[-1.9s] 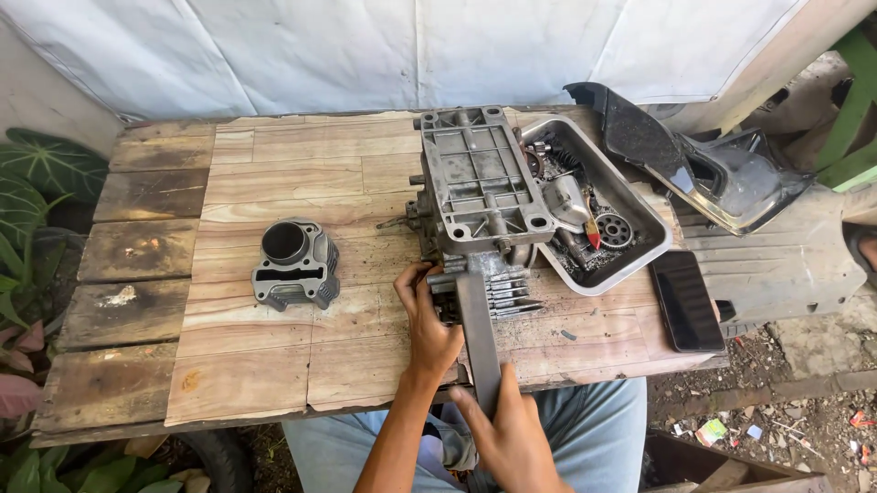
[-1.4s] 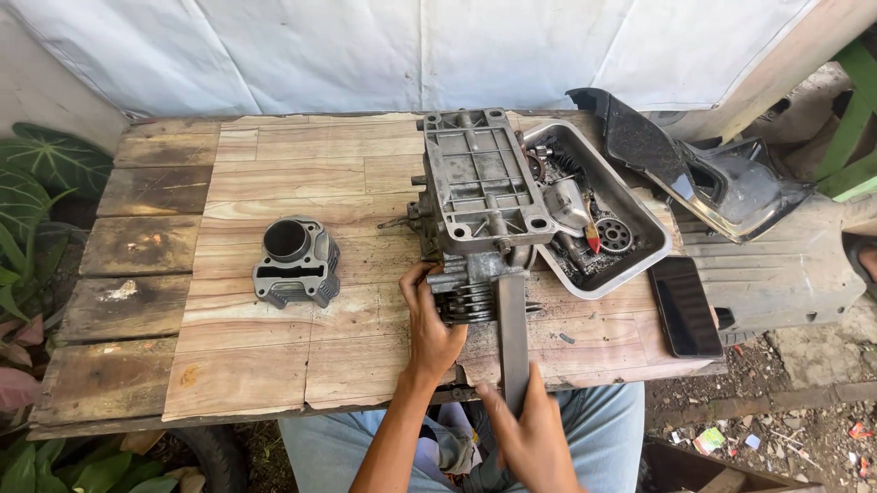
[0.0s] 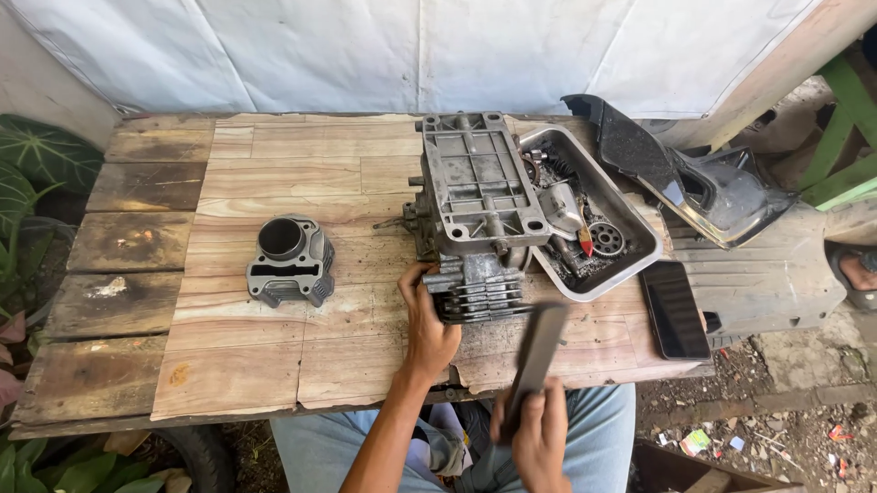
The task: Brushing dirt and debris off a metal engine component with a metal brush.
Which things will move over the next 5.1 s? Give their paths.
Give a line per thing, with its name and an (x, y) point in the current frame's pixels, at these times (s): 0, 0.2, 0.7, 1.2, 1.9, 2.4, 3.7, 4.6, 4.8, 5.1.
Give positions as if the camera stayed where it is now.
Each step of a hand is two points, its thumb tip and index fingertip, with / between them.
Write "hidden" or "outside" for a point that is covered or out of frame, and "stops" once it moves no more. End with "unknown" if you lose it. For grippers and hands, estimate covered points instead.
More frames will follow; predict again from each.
wire brush with gray handle: (534, 367) (520, 318) (517, 369) (482, 374) (504, 345) (569, 282) (494, 285) (477, 282) (510, 276) (471, 290)
right hand: (537, 394)/(521, 387) (521, 347)/(505, 350) (523, 386)/(503, 387) (493, 414)/(474, 412) (551, 365)/(534, 343) (598, 271)/(609, 258) (538, 280)/(567, 285) (501, 281)/(544, 273) (552, 270)/(588, 271) (507, 297)/(540, 290)

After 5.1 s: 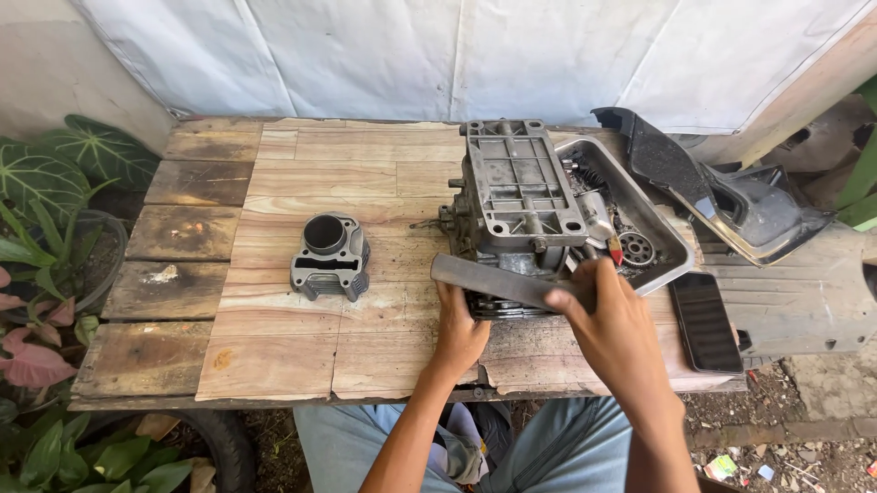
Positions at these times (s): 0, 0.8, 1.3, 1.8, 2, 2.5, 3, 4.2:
wire brush with gray handle: (507, 285) (541, 358) (502, 314) (479, 268) (477, 268) (483, 270) (472, 274) (473, 269)
left hand: (492, 308)/(476, 270) (499, 304)/(456, 265) (488, 310)/(458, 262) (496, 305)/(467, 266) (509, 312)/(457, 265) (503, 297)/(478, 265) (508, 305)/(490, 264) (502, 307)/(494, 274)
right hand: (543, 292)/(574, 288) (563, 431)/(569, 368) (522, 387)/(528, 325) (514, 317)/(507, 270) (507, 319)/(504, 272) (514, 323)/(511, 277) (508, 327)/(503, 279) (500, 330)/(503, 281)

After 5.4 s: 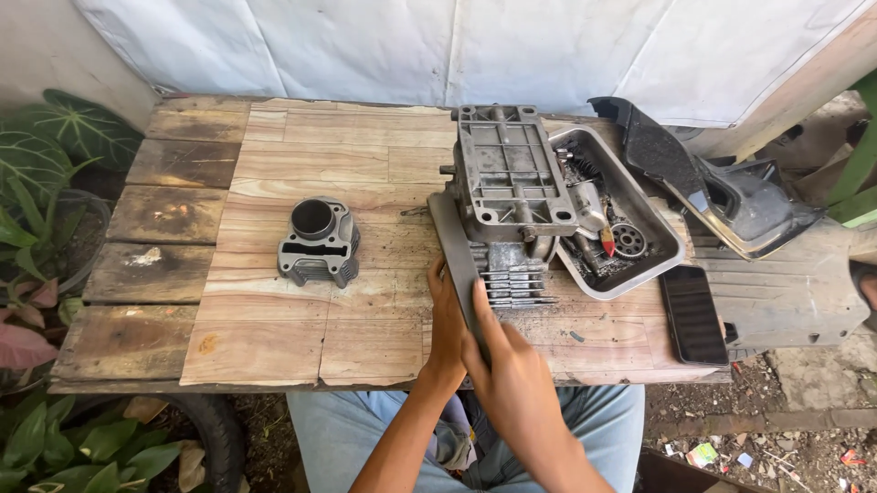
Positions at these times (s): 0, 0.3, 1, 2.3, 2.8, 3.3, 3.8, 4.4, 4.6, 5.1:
wire brush with gray handle: (458, 263) (470, 315) (466, 322) (593, 244) (595, 229) (593, 234) (608, 241) (597, 237) (601, 227) (615, 228)
left hand: (487, 293)/(483, 258) (481, 295)/(460, 244) (483, 292)/(459, 258) (481, 297)/(455, 243) (495, 298)/(465, 243) (420, 265)/(433, 222) (474, 142)/(469, 148) (443, 156)/(452, 169) (432, 167)/(438, 178) (483, 149)/(508, 137)
right hand: (470, 341)/(483, 284) (476, 399)/(494, 340) (454, 398)/(484, 351) (551, 300)/(562, 279) (563, 289)/(564, 263) (562, 290)/(562, 269) (563, 290)/(572, 264) (548, 283)/(555, 274) (553, 279)/(560, 267) (563, 276)/(566, 267)

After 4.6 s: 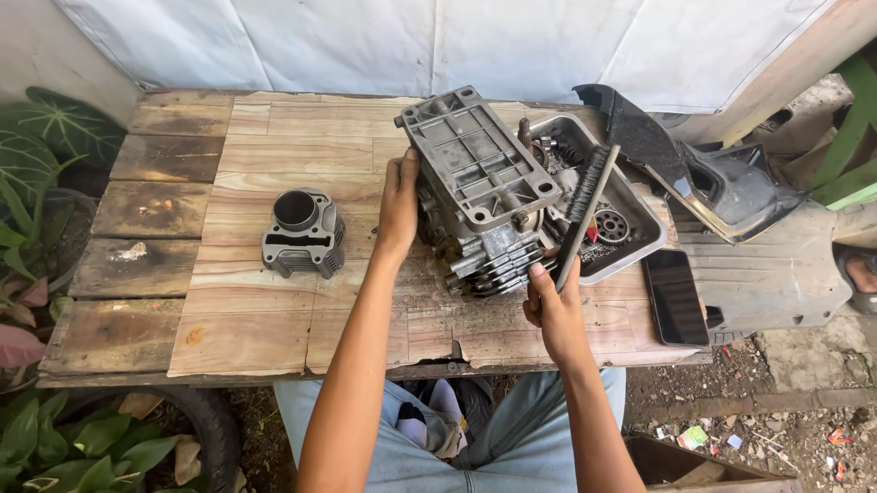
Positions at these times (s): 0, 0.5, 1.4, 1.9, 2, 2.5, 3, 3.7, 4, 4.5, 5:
wire brush with gray handle: (586, 212) (600, 212) (693, 155) (607, 184) (618, 187) (693, 206) (666, 194) (561, 308) (604, 295) (616, 174) (574, 184)
large finned metal engine block: (477, 189) (502, 184) (536, 192) (520, 191) (520, 193) (515, 197) (499, 194) (507, 193) (501, 199) stops
left hand: (418, 156)/(425, 168) (466, 136)/(491, 123) (561, 139)/(554, 129) (493, 295)/(464, 260) (486, 296)/(465, 265) (467, 287)/(470, 274) (455, 288)/(455, 277) (458, 290)/(450, 279) (459, 292)/(446, 282) (458, 290)/(450, 283) (424, 285)/(416, 254)
right hand: (539, 264)/(547, 254) (550, 262)/(553, 253) (631, 211)/(638, 213) (560, 224)/(600, 217) (554, 221)/(587, 215) (563, 226)/(609, 233) (557, 217)/(591, 224) (559, 360)/(573, 313) (576, 322)/(576, 302) (573, 249)/(620, 204) (560, 256)/(582, 211)

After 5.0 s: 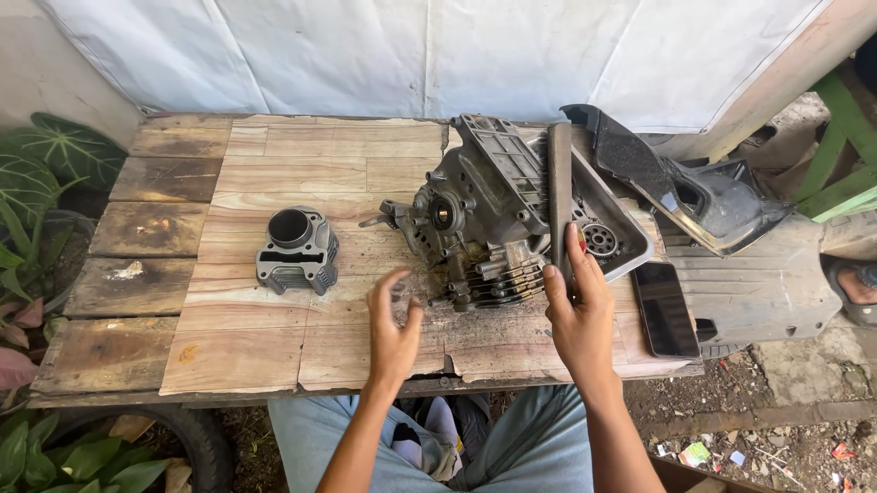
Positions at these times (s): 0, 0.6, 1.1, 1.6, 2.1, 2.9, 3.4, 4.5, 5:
wire brush with gray handle: (560, 199) (563, 198) (550, 294) (505, 272) (501, 268) (523, 306) (515, 287) (511, 306) (502, 292)
left hand: (419, 298)/(411, 268) (463, 243)/(452, 243) (470, 245)/(426, 222) (462, 243)/(428, 215) (459, 244)/(430, 217) (460, 248)/(432, 218) (457, 247)/(429, 216) (459, 243)/(438, 210) (456, 244)/(439, 212)
right hand: (549, 267)/(569, 224) (547, 267)/(572, 222) (527, 355)/(559, 315) (513, 331)/(522, 289) (515, 322)/(522, 282) (533, 363)/(540, 320) (532, 342)/(536, 297) (513, 369)/(527, 324) (498, 355)/(517, 313)

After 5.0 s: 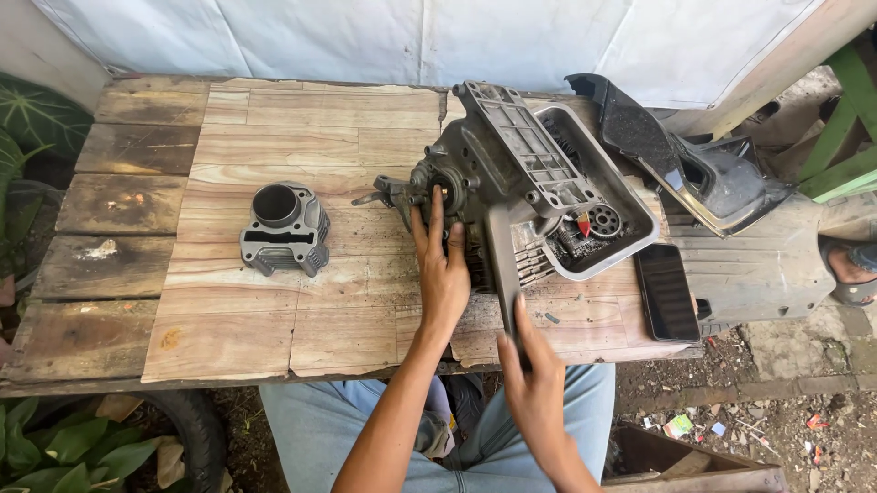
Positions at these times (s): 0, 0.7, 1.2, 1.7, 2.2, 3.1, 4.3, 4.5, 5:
wire brush with gray handle: (506, 277) (543, 307) (511, 302) (512, 306) (512, 304) (509, 318) (500, 252) (510, 285) (505, 296)
left hand: (457, 226)/(439, 191) (458, 223)/(443, 192) (467, 223)/(436, 185) (460, 235)/(480, 169) (472, 210)/(480, 186) (468, 194)/(479, 182) (473, 195)/(457, 148) (478, 188)/(453, 149) (475, 187)/(454, 149)
right hand: (501, 342)/(521, 298) (538, 374)/(559, 332) (507, 366)/(527, 308) (508, 362)/(529, 315) (505, 362)/(527, 307) (505, 377)/(525, 325) (502, 319)/(518, 259) (511, 349)/(528, 292) (500, 360)/(521, 306)

